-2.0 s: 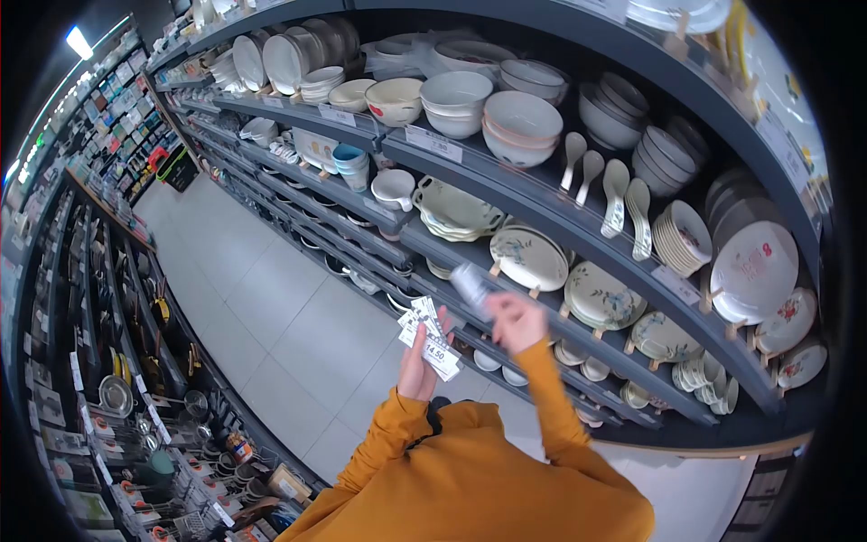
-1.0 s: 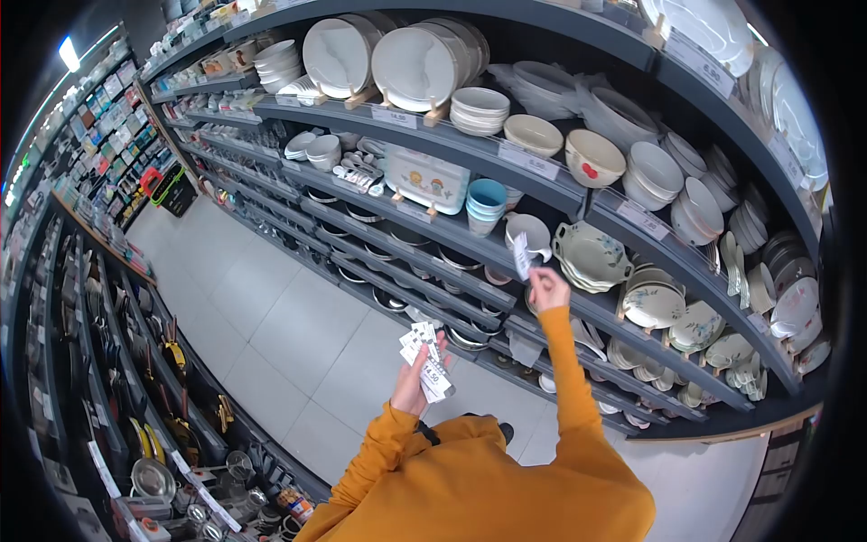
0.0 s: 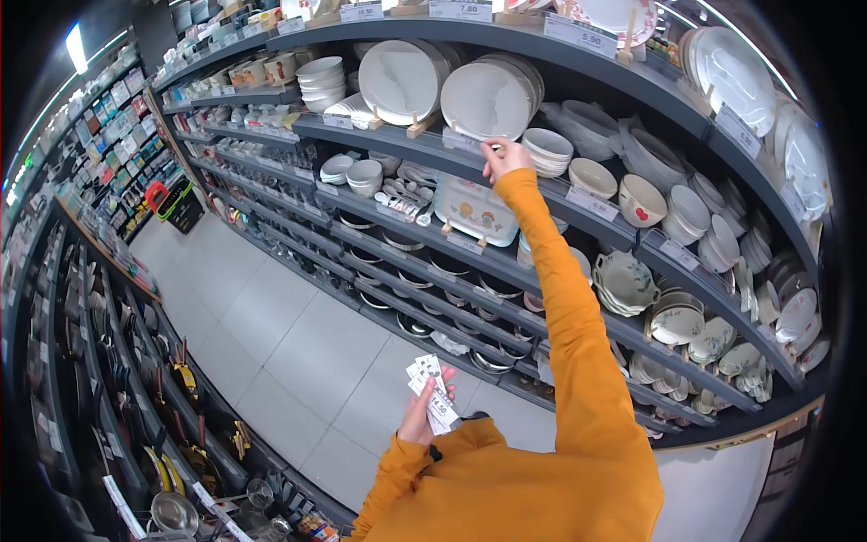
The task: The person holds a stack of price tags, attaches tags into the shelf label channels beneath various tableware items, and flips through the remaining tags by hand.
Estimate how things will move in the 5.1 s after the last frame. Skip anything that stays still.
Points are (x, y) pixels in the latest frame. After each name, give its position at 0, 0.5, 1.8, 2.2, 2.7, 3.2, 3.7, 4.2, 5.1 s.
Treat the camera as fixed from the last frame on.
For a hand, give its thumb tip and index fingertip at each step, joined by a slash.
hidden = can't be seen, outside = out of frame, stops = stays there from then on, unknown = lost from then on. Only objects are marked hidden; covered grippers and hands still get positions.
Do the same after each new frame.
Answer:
stack of white price tags: (433, 393) (400, 330) (294, 241) (250, 238) (237, 239) (237, 225) (247, 230) (252, 226) (222, 256)
white price tag: (462, 141) (417, 321) hidden hidden hidden hidden hidden hidden hidden
white price tag: (327, 188) (327, 188) (327, 188) (327, 188) (327, 188) (327, 188) (327, 188) (311, 198) hidden
left hand: (431, 379)/(444, 370) (392, 315)/(406, 310) (291, 231)/(299, 232) (252, 230)/(259, 229) (236, 222)/(247, 214) (235, 207)/(241, 204) (248, 215)/(254, 213) (252, 210)/(261, 212) (226, 249)/(238, 251)
right hand: (484, 145)/(486, 147) (424, 310)/(422, 319) (306, 237)/(305, 245) (254, 239)/(260, 239) (242, 240)/(245, 243) (247, 227)/(248, 233) (307, 187)/(318, 179) (296, 197)/(297, 198) (245, 124)/(248, 120)

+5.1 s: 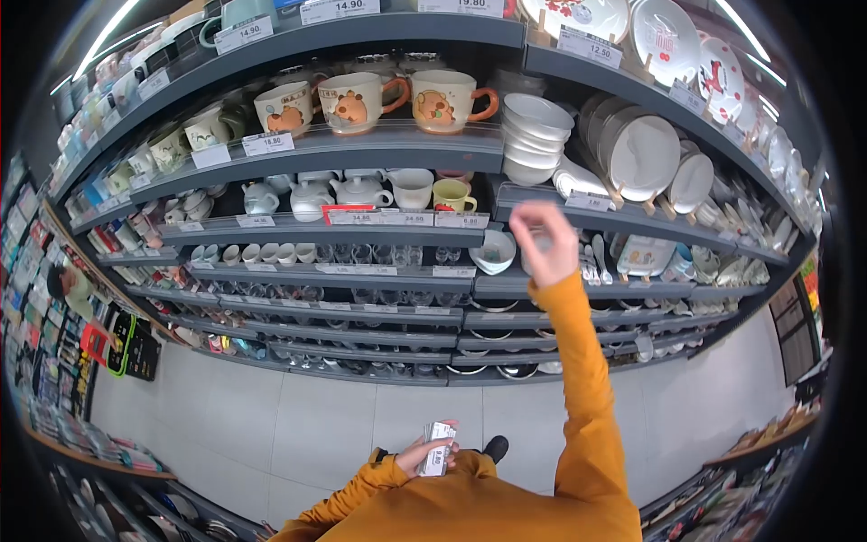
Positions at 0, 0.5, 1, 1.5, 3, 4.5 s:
stack of white price tags: (438, 450) (412, 437) (388, 416) (392, 404) (464, 427) (349, 355)
white 9.80 price tag: (462, 220) (462, 220) (454, 211) (409, 403) hidden hidden
left hand: (450, 439)/(456, 426) (418, 420)/(438, 423) (384, 393)/(403, 404) (386, 381)/(413, 379) (461, 409)/(465, 410) (343, 334)/(365, 336)
right hand: (517, 224)/(519, 215) (464, 221)/(465, 211) (464, 220)/(466, 214) (410, 402)/(409, 397) (477, 422)/(476, 417) (363, 360)/(361, 357)

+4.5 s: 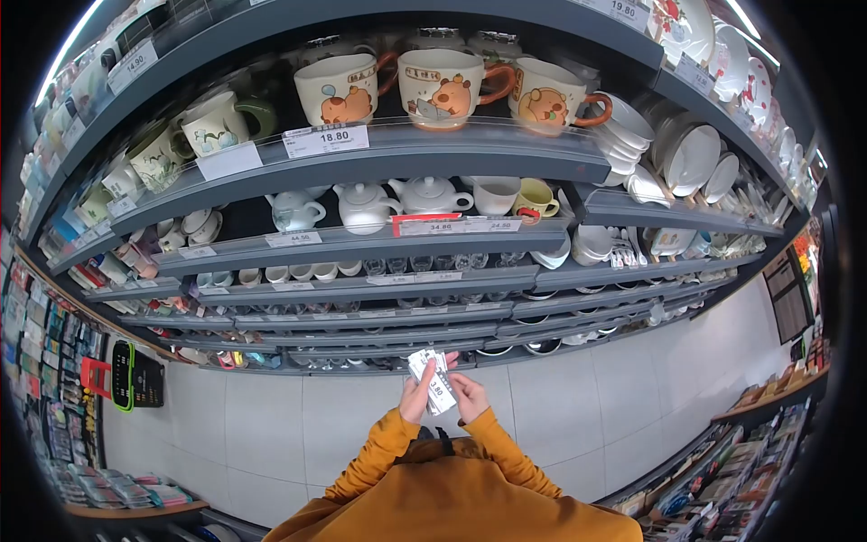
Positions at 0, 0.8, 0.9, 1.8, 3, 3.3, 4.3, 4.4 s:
stack of white price tags: (433, 381) (402, 394) (402, 400) (403, 408) (384, 415) (368, 416) (372, 421) (384, 422)
white 24.50 price tag: (496, 225) (496, 225) (478, 222) (412, 413) (392, 420) (378, 421) (381, 426) hidden
white price tag: (439, 276) (439, 276) (439, 276) (439, 276) (397, 390) hidden hidden hidden
white 2.50 price tag: (392, 279) (392, 279) (392, 279) (392, 279) (392, 279) (392, 279) (384, 365) (386, 403)
left hand: (430, 361)/(448, 357) (407, 380)/(407, 364) (407, 385)/(412, 370) (400, 390)/(404, 376) (378, 398)/(393, 394) (356, 401)/(374, 392) (351, 403)/(363, 392) (357, 400)/(369, 387)
right hand: (448, 382)/(443, 378) (491, 222)/(496, 214) (486, 220)/(491, 217) (433, 321)/(436, 315) (395, 405)/(395, 409) (384, 377)/(390, 383) (390, 363)/(396, 372) (392, 400)/(398, 409)

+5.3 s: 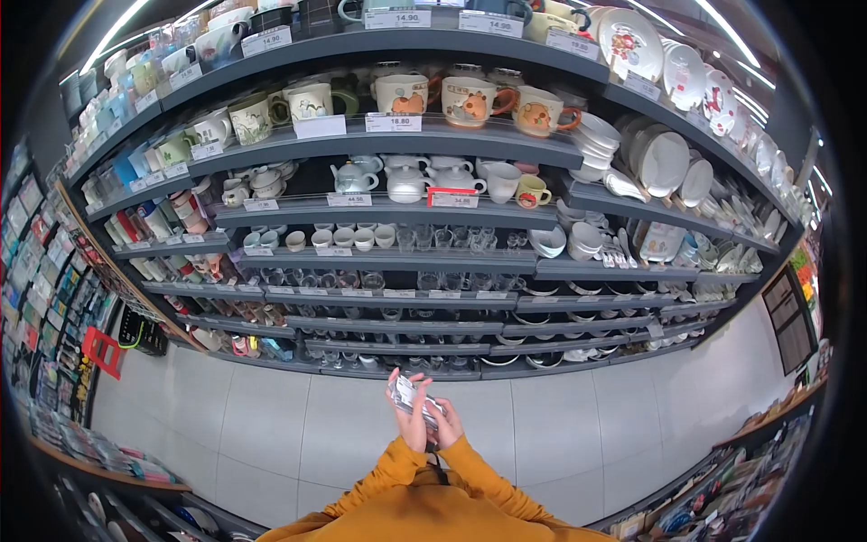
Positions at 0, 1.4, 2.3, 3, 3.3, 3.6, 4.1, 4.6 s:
stack of white price tags: (413, 401) (323, 384) (358, 355) (357, 272) (363, 263) (376, 262) (362, 250) (364, 248)
white 18.80 price tag: (393, 123) (393, 123) (392, 122) (406, 92) (402, 244) hidden hidden hidden
left hand: (418, 390)/(394, 369) (320, 371)/(305, 347) (355, 337)/(370, 338) (337, 254)/(359, 241) (341, 245)/(364, 234) (361, 242)/(381, 234) (360, 237)/(355, 226) (362, 231)/(364, 228)
right hand: (429, 404)/(427, 403) (339, 392)/(335, 380) (413, 116)/(420, 112) (427, 109)/(431, 105) (417, 254)/(419, 257) (408, 272)/(406, 266) (383, 275)/(376, 253) (388, 256)/(384, 238)

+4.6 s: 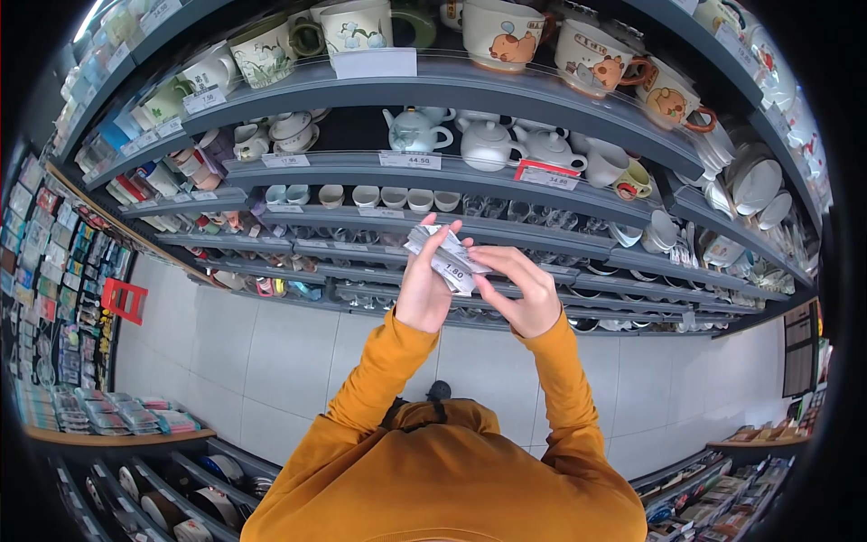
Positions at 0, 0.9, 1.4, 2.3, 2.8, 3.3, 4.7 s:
stack of white price tags: (444, 259) (449, 256) (449, 251) (453, 245) (456, 246) (453, 248) (483, 294)
left hand: (440, 231)/(438, 217) (447, 228)/(445, 214) (437, 226)/(435, 210) (434, 223)/(440, 210) (436, 224)/(443, 209) (439, 223)/(440, 208) (458, 242)/(508, 261)
right hand: (481, 282)/(480, 258) (478, 300)/(482, 281) (474, 290)/(480, 279) (481, 284)/(487, 275) (487, 287)/(490, 276) (480, 294)/(477, 284) (477, 339)/(497, 309)

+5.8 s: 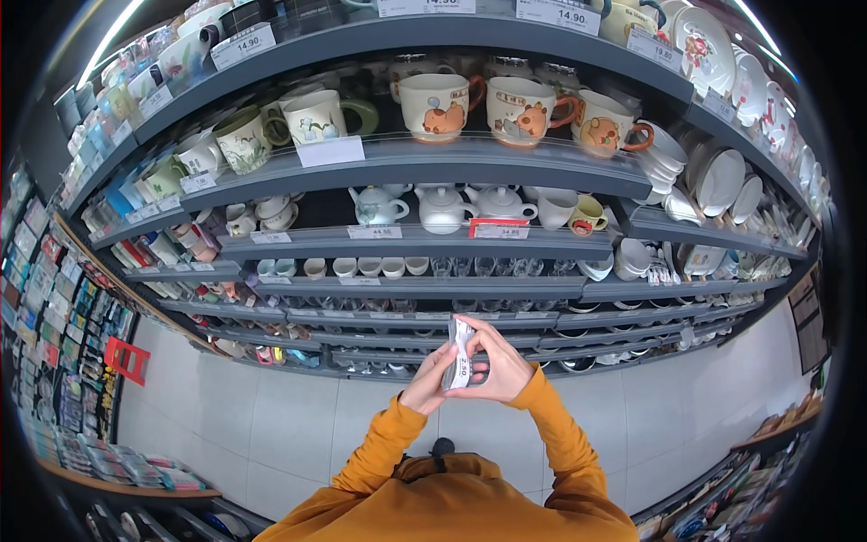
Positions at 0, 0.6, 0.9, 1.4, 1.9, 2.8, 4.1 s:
stack of white price tags: (459, 354) (447, 360) (446, 362) (435, 374) (423, 391) (387, 390) (358, 387)
left hand: (455, 349)/(472, 340) (448, 378)/(461, 358) (446, 393)/(455, 365) (434, 393)/(443, 368) (428, 389)/(439, 377) (380, 374)/(399, 369) (359, 375)/(367, 370)
right hand: (456, 393)/(475, 354) (440, 402)/(425, 342) (438, 405)/(421, 348) (429, 413)/(412, 364) (426, 418)/(402, 377) (395, 221)/(397, 223) (375, 289)/(382, 275)

